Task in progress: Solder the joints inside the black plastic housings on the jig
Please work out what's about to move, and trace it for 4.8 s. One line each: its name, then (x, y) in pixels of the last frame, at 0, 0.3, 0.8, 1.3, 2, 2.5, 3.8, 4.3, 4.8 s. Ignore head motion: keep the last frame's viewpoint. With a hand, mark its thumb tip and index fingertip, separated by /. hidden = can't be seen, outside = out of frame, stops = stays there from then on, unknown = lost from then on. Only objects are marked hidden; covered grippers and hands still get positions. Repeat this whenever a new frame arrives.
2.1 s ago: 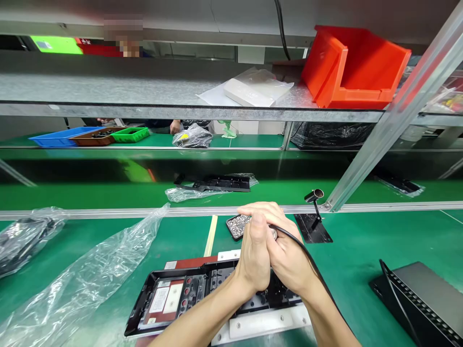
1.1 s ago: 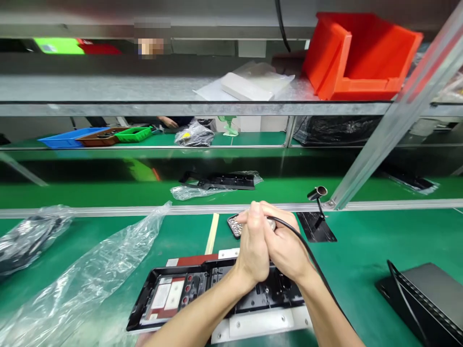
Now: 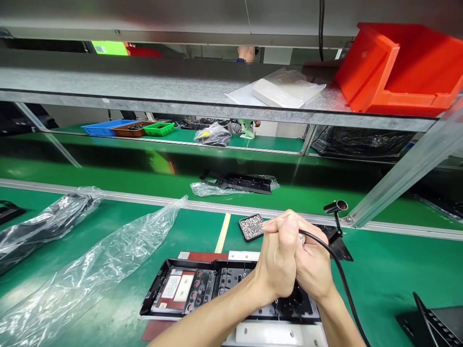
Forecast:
left hand: (293, 212)/(300, 237) (289, 215)/(297, 240) (289, 215)/(299, 239) (288, 214)/(297, 238) stops

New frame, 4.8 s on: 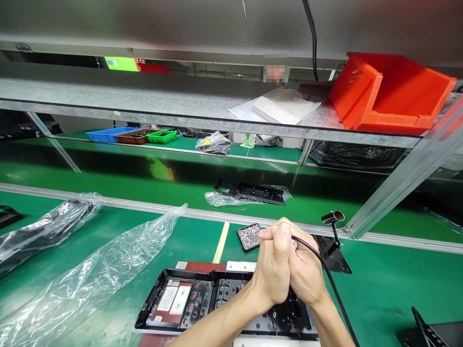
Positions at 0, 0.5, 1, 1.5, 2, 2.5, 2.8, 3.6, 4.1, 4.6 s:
corded soldering iron with yellow handle: (293, 249) (292, 250) (294, 249) (296, 253) (288, 259) stops
left hand: (282, 225)/(295, 249) (282, 226)/(290, 249) (287, 224)/(298, 251) (292, 231)/(307, 252) (278, 225)/(299, 246) (291, 249)/(285, 224) (286, 246)/(279, 217) (289, 255)/(271, 217) (287, 256)/(274, 220) (283, 244)/(275, 212)
right hand: (276, 231)/(260, 235) (276, 233)/(260, 237) (276, 234)/(262, 240) (281, 235)/(264, 242) (286, 228)/(260, 238) (287, 227)/(260, 235) (286, 227)/(260, 235) (286, 229)/(258, 235) (285, 228)/(258, 234) (287, 225)/(259, 233)

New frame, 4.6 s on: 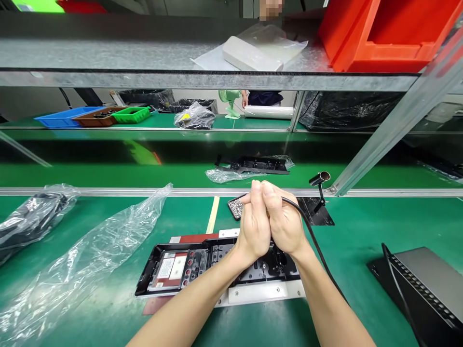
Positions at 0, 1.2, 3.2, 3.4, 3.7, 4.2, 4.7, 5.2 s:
left hand: (265, 206)/(257, 177) (270, 207)/(263, 176) (265, 204)/(260, 176) (266, 205)/(261, 179) (266, 201)/(270, 180) (266, 202)/(271, 180) (263, 198)/(270, 186) (261, 187)/(283, 201)

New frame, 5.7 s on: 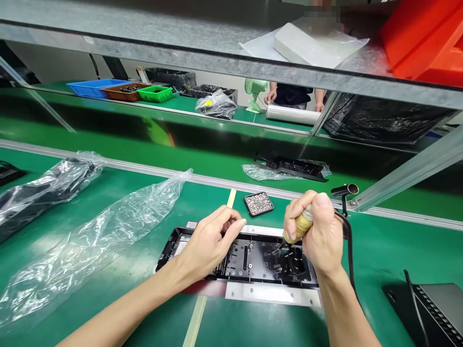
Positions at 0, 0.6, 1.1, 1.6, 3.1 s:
corded soldering iron with yellow handle: (302, 224) (293, 226) stops
left hand: (241, 221)/(241, 229) (228, 252)/(233, 247) (226, 253)/(233, 254) (225, 253)/(232, 257) (225, 256)/(234, 252)
right hand: (320, 193)/(294, 216) (324, 193)/(303, 224) (329, 193)/(307, 226) (326, 194)/(304, 228) (335, 198)/(306, 232)

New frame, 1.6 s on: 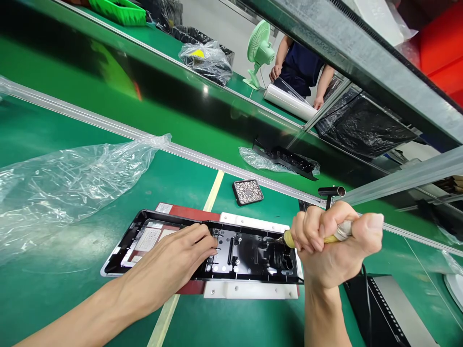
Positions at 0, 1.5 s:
right hand: (376, 207)/(330, 239) (384, 212)/(330, 243)

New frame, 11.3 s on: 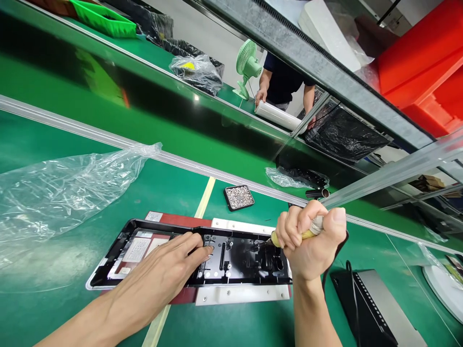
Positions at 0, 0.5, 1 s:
corded soldering iron with yellow handle: (295, 232) (296, 233) (305, 234)
right hand: (338, 204)/(306, 234) (340, 204)/(312, 238) (348, 206)/(325, 236)

